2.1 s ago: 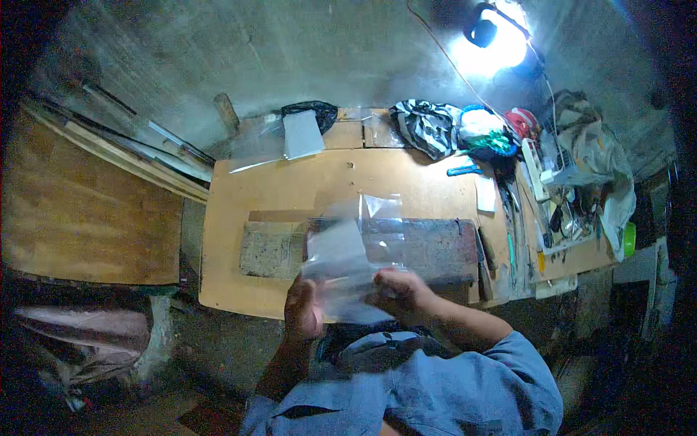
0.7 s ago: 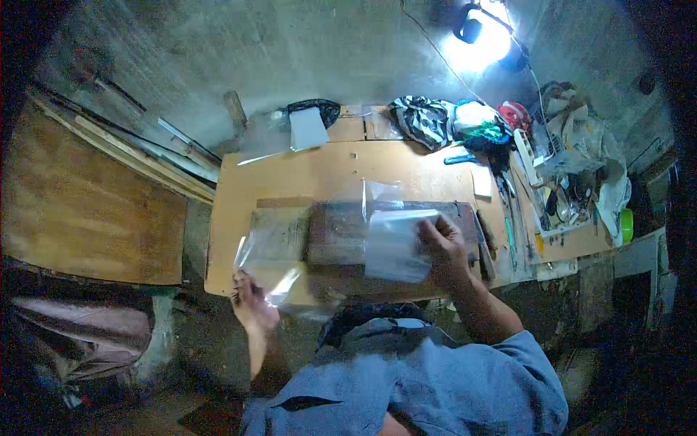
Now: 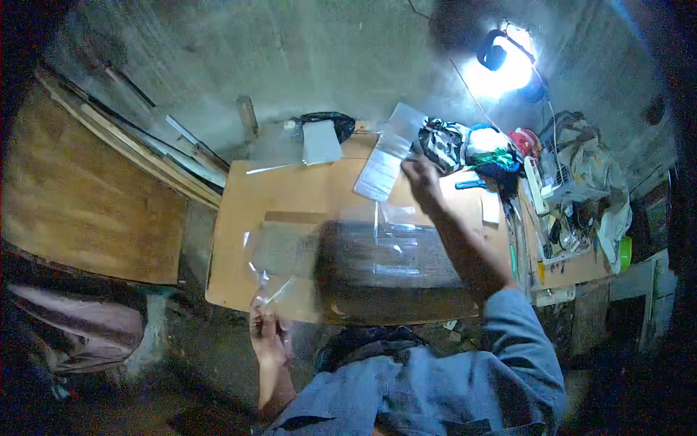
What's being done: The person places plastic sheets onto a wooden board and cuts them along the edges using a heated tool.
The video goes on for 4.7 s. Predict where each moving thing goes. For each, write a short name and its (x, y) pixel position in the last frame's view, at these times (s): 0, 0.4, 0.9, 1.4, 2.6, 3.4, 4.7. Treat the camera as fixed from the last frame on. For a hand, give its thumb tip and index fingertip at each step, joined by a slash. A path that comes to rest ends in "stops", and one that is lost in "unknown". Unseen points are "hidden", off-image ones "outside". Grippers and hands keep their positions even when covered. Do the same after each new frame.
large clear plastic sheet: (281, 267) (372, 263) (384, 278) (384, 285) (378, 271) (368, 270) (379, 261)
left hand: (266, 311)/(254, 296) (350, 297)/(347, 277) (379, 297)/(384, 289) (330, 270)/(345, 271) (338, 271)/(345, 276) (315, 250)/(332, 259) (341, 294)/(323, 277)
right hand: (402, 163)/(405, 163) (385, 283)/(373, 285) (387, 310)/(379, 300) (425, 272)/(417, 277) (418, 230)/(413, 228) (410, 256)/(407, 261) (427, 279)/(434, 274)

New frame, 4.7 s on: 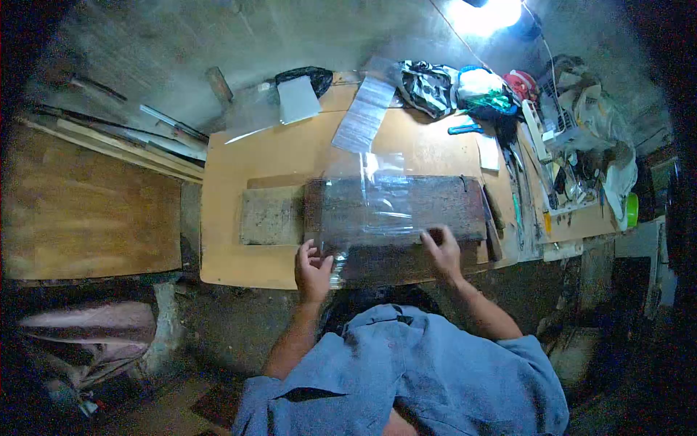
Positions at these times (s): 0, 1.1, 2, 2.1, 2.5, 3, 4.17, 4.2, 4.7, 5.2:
large clear plastic sheet: (368, 218) (367, 226) (347, 132) (347, 140) (357, 151) (354, 152) (343, 166) (343, 168) (302, 179) (323, 144)
large clear plastic sheet: (370, 187) (375, 197) (353, 122) (351, 128) (361, 140) (359, 142) (408, 154) stops
left hand: (332, 258)/(311, 241) (331, 241)/(334, 227) (329, 157)/(318, 141) (330, 164)/(318, 150) (324, 158)/(322, 161) (320, 151)/(318, 160) (287, 139)/(289, 144) (285, 142)/(287, 147) (264, 137)/(266, 140) (278, 131)/(277, 138)
right hand: (423, 235)/(430, 228) (407, 218)/(404, 208) (383, 144)/(385, 125) (383, 148)/(390, 135) (390, 139)/(394, 141) (393, 137)/(394, 141) (386, 162)/(390, 167) (387, 163)/(391, 169) (344, 187)/(324, 214) (385, 112)/(381, 118)

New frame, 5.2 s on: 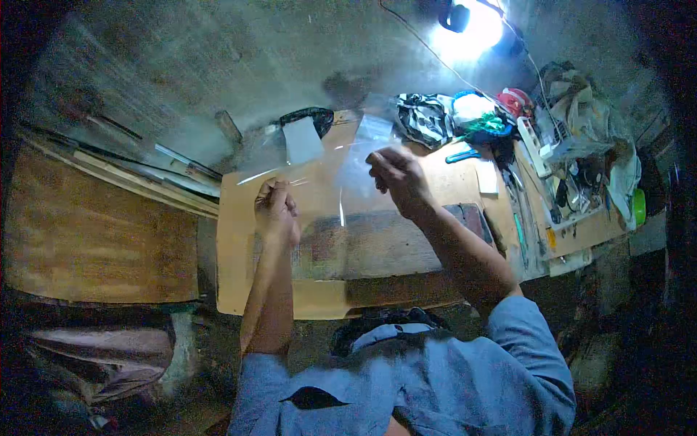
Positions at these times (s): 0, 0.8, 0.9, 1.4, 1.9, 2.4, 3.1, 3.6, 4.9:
large clear plastic sheet: (325, 185) (397, 249) (396, 246) (392, 205) (397, 246) (401, 250) (410, 247) stops
left hand: (280, 179)/(280, 185) (363, 255)/(352, 241) (364, 248)/(353, 232) (348, 206)/(337, 187) (362, 245)/(358, 223) (383, 296)/(381, 266) (395, 303)/(387, 273) (403, 300)/(393, 275) (395, 306)/(374, 290)
right hand: (372, 157)/(369, 161) (427, 243)/(437, 231) (425, 235)/(435, 223) (434, 186)/(443, 166) (432, 233)/(443, 208) (428, 282)/(434, 255) (447, 273)/(449, 252) (568, 348)/(557, 353) (490, 178)/(497, 182)

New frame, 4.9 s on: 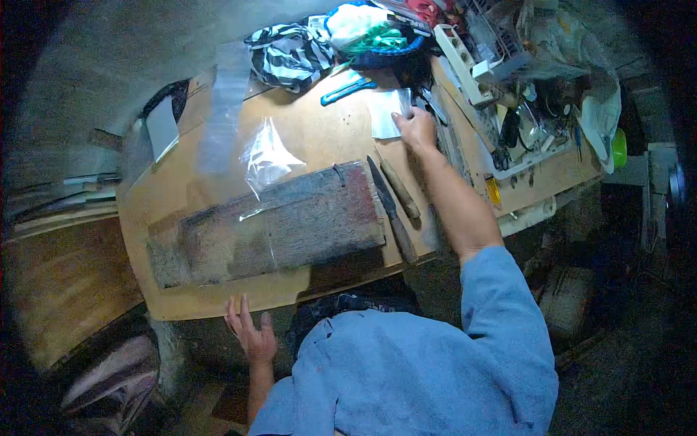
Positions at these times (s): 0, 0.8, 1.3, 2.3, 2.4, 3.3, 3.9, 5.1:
small clear plastic piece: (399, 105) (344, 241) (319, 278) (304, 299) (306, 298) (307, 294) (306, 317) (298, 313)
small clear plastic piece: hidden hidden (327, 255) (382, 245) (382, 246) (377, 243) stops
left hand: (267, 313)/(244, 297) (299, 285)/(300, 262) (295, 281)/(304, 282) (292, 295)/(299, 296) (294, 295)/(301, 297) (298, 291)/(304, 297) (298, 301)/(302, 302) (264, 249)/(247, 222)
right hand: (392, 114)/(406, 117) (353, 218)/(348, 216) (335, 269)/(333, 269) (377, 234)/(387, 224) (380, 235)/(391, 224) (367, 237)/(375, 219) (313, 317)/(313, 311) (308, 308)/(311, 307)

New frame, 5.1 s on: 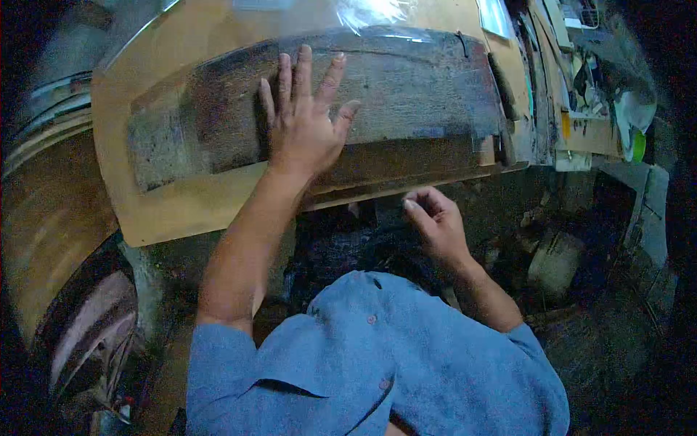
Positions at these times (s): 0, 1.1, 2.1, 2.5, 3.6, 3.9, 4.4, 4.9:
small clear plastic piece: (387, 213) (367, 162) (373, 154) (373, 152) (368, 151) (369, 152) (369, 152) (374, 149)
thin dark stick with glowing tip: (463, 45) (463, 45) (463, 45) (463, 45) (473, 38) (489, 31) (495, 35) (402, 131)
left hand: (355, 106)/(342, 58) (356, 181)/(350, 147) (402, 198)/(378, 145) (400, 196)/(379, 143) (394, 196)/(380, 143) unknown
right hand: (407, 204)/(406, 204) (381, 156)/(377, 160) (388, 151)/(383, 152) (391, 160)/(390, 158) (477, 39)/(483, 40) (487, 32)/(495, 31) (496, 39)/(500, 38) (420, 142)/(418, 127)

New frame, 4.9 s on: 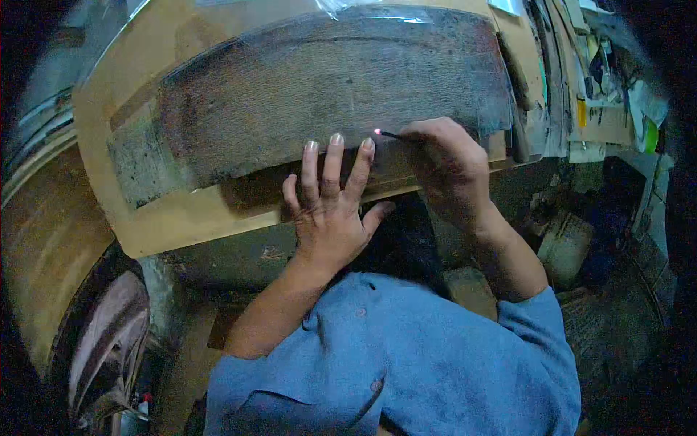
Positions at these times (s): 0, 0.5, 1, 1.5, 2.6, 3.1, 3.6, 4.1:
large clear plastic sheet: (354, 78) (354, 78) (354, 78) (354, 78) (355, 93) (352, 102) (352, 102) (351, 113)
small clear plastic piece: (363, 153) (361, 153) (361, 152) (359, 158) (364, 191) (362, 199) (359, 208) (361, 226)
thin dark stick with glowing tip: (392, 135) (373, 137) (377, 126) (471, 22) stops
left hand: (379, 203)/(371, 147) (385, 202)/(366, 146) (381, 201)/(366, 147) (393, 206)/(367, 149) (316, 180)/(342, 183) (308, 187)/(337, 192) (323, 196)/(339, 199) (310, 204)/(346, 203)
right hand: (414, 147)/(412, 130) (396, 147)/(391, 131) (398, 140)/(393, 125) (481, 21)/(481, 17) (403, 164)/(395, 169) (406, 176)/(400, 181) (402, 191)/(395, 196) (399, 207)/(395, 209)

